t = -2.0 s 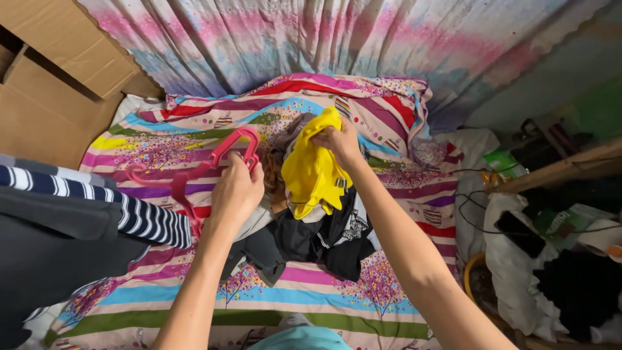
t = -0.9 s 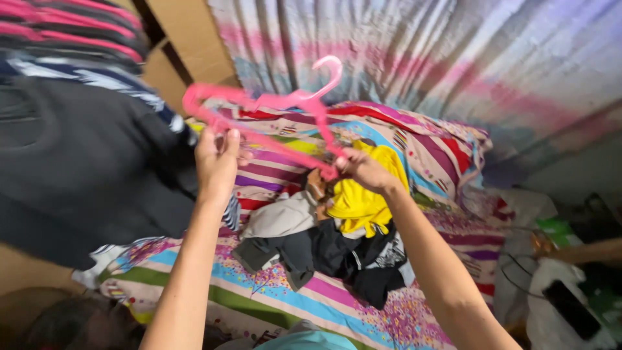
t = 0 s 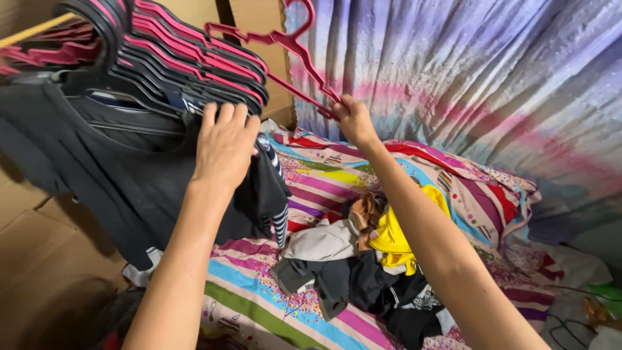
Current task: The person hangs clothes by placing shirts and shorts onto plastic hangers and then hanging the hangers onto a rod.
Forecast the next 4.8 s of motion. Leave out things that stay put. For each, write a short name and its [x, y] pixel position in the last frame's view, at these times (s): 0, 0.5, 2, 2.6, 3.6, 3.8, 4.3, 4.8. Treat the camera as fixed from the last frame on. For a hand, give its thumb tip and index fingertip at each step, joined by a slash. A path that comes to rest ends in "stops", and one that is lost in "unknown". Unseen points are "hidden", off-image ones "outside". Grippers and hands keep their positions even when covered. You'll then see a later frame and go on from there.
pink plastic hanger: [282, 49] [198, 7] hidden hidden hidden hidden hidden hidden
dark gray shirt: [121, 175] [121, 175] [128, 196] [259, 222] [366, 241] [364, 246] [368, 261] [369, 262]
black plastic hanger: [102, 83] [102, 83] [125, 116] [296, 162] [333, 178] [362, 183] [406, 209] [402, 228]
left hand: [255, 142]/[252, 126] [253, 163]/[250, 146] [218, 113]/[213, 120] [340, 161]/[342, 168] [362, 180]/[365, 188] [378, 193]/[378, 201] [363, 203]/[347, 188] [337, 188]/[341, 185]
right hand: [336, 104]/[332, 108] [267, 54]/[264, 59] [260, 140]/[263, 117] [355, 195]/[375, 161] [441, 212]/[446, 206] [429, 220]/[423, 210] [406, 252]/[397, 236] [417, 268]/[414, 246]

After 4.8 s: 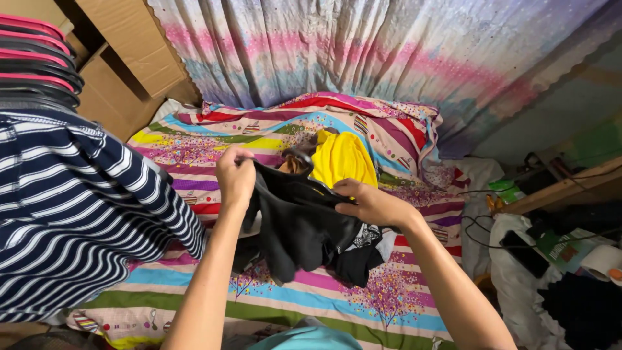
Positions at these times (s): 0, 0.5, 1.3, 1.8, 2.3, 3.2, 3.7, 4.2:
dark gray shirt: [296, 222] [252, 232] [298, 231] [332, 158] [331, 171] [289, 202] stops
black plastic hanger: [306, 180] [354, 167] [318, 130] [297, 131] [286, 131] [246, 96] [102, 27] outside
left hand: [246, 161]/[249, 156] [241, 176]/[247, 165] [290, 150]/[298, 161] [269, 152]/[282, 165] [262, 155]/[276, 165] [224, 154]/[206, 141] [130, 146]/[91, 102] [128, 149]/[97, 119]
right hand: [337, 211]/[331, 193] [387, 201]/[377, 193] [305, 224]/[303, 190] [352, 150]/[348, 143] [349, 142]/[351, 132] [296, 154]/[288, 154] [199, 83]/[196, 88] [95, 30]/[93, 39]

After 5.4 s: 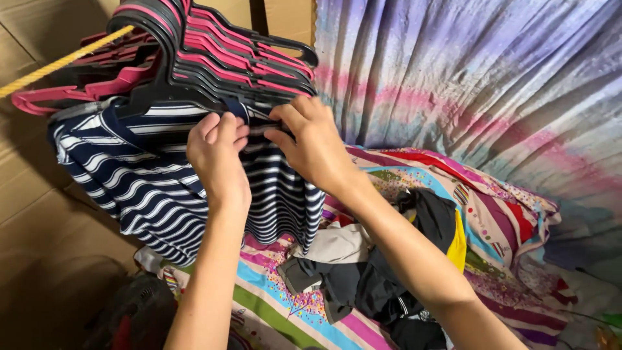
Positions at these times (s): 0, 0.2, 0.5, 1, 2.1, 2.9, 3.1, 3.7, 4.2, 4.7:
navy shirt with white stripes: [175, 185] [174, 182] [174, 181] [215, 200] [336, 247] [342, 241] [353, 241] [369, 263] [356, 258] [388, 282]
black plastic hanger: [160, 95] [159, 93] [153, 93] [212, 119] [384, 217] [386, 205] [425, 241] [438, 246] [461, 263] [463, 223]
left hand: [228, 117]/[223, 112] [222, 107]/[226, 107] [219, 103]/[221, 109] [285, 125]/[280, 141] [413, 212]/[415, 218] [403, 217]/[406, 226] [419, 248]/[418, 258] [380, 226]/[366, 199] [338, 203]/[340, 196] [418, 235]/[421, 233]
right hand: [268, 137]/[273, 117] [273, 133]/[279, 98] [274, 128]/[284, 109] [340, 155]/[348, 135] [443, 228]/[457, 217] [454, 236]/[451, 227] [450, 247]/[442, 229] [436, 286]/[426, 264] [472, 293]/[461, 284] [456, 254]/[441, 250]

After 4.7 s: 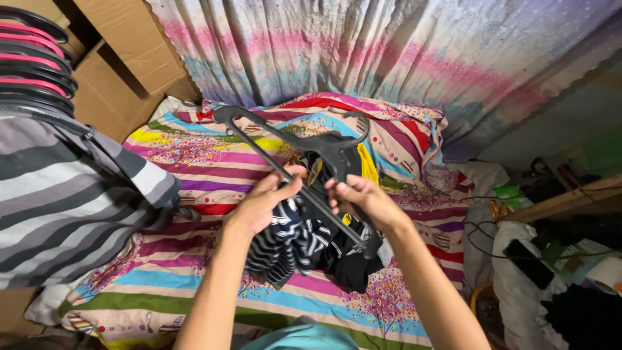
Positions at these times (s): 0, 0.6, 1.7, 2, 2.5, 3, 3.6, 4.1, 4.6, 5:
navy shirt with white stripes: [284, 238] [296, 212] [351, 183] [340, 179] [333, 173] [299, 228] stops
black plastic hanger: [319, 157] [325, 161] [260, 172] [278, 165] [269, 161] [263, 154] [229, 91] [104, 26] outside outside
left hand: [297, 182]/[302, 180] [290, 147]/[286, 181] [260, 176]/[264, 197] [278, 172]/[287, 184] [271, 173]/[281, 183] [257, 165]/[272, 173] [131, 150]/[69, 132] [101, 145]/[61, 130] [59, 169]/[40, 164] [77, 167]/[56, 158]
right hand: [339, 187]/[328, 188] [289, 225]/[312, 177] [374, 160]/[378, 145] [359, 162]/[362, 151] [350, 143]/[361, 130] [287, 203]/[274, 199] [264, 139]/[267, 136] [189, 69]/[190, 68] [81, 24]/[80, 19] [15, 11]/[8, 3]

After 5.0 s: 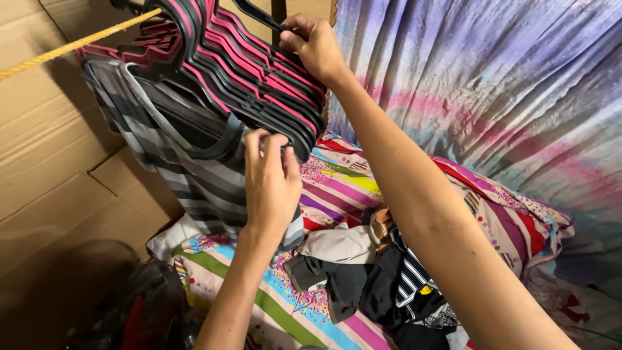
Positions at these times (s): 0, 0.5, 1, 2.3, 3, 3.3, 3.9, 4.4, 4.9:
black plastic hanger: [255, 12] [284, 12] [259, 26] hidden hidden hidden hidden hidden hidden
gray striped shirt: [190, 165] [190, 165] [190, 165] [216, 187] [332, 230] [338, 237] [404, 264] [392, 245] [376, 277]
black plastic hanger: [170, 73] [170, 73] [170, 73] [254, 127] [372, 200] [380, 207] [390, 209] [451, 239] [455, 259]
left hand: [288, 150]/[284, 140] [301, 154]/[297, 147] [303, 157]/[299, 146] [295, 161]/[276, 142] [396, 195]/[381, 214] [399, 206]/[393, 215] [386, 212]/[386, 219] [449, 256]/[434, 249] [378, 219]/[372, 219]
right hand: [283, 35]/[281, 29] [308, 25]/[307, 20] [297, 47]/[291, 37] [350, 151]/[352, 145] [410, 222]/[424, 205] [450, 234]/[452, 225] [451, 245]/[454, 236] [444, 230]/[431, 224] [437, 254]/[428, 246]

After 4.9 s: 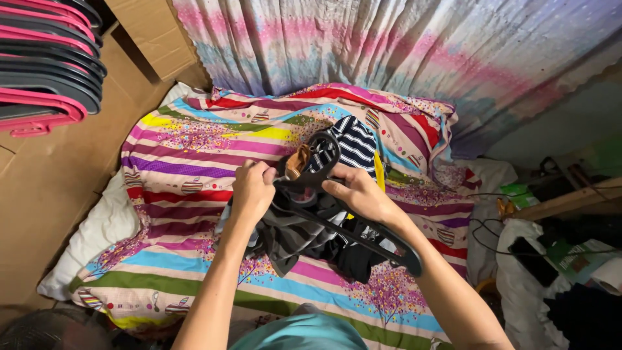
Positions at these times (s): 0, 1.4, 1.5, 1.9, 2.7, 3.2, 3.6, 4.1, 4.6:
gray striped shirt: [287, 228] [305, 219] [308, 213] [322, 204] [358, 164] [374, 156] [374, 156] hidden hidden
black plastic hanger: [316, 190] [328, 164] [334, 160] [361, 156] [305, 148] [269, 121] [180, 46] outside outside
left hand: [272, 172]/[268, 174] [301, 155]/[309, 170] [293, 145]/[302, 165] [306, 136]/[314, 161] [263, 151]/[280, 167] [223, 158]/[227, 156] [93, 154]/[6, 159] [32, 118]/outside [2, 118]/outside
right hand: [324, 185]/[316, 182] [353, 174]/[341, 176] [360, 177]/[343, 169] [316, 205]/[333, 185] [362, 137]/[354, 138] [311, 175]/[304, 170] [252, 100]/[250, 96] [140, 24]/[146, 33] outside

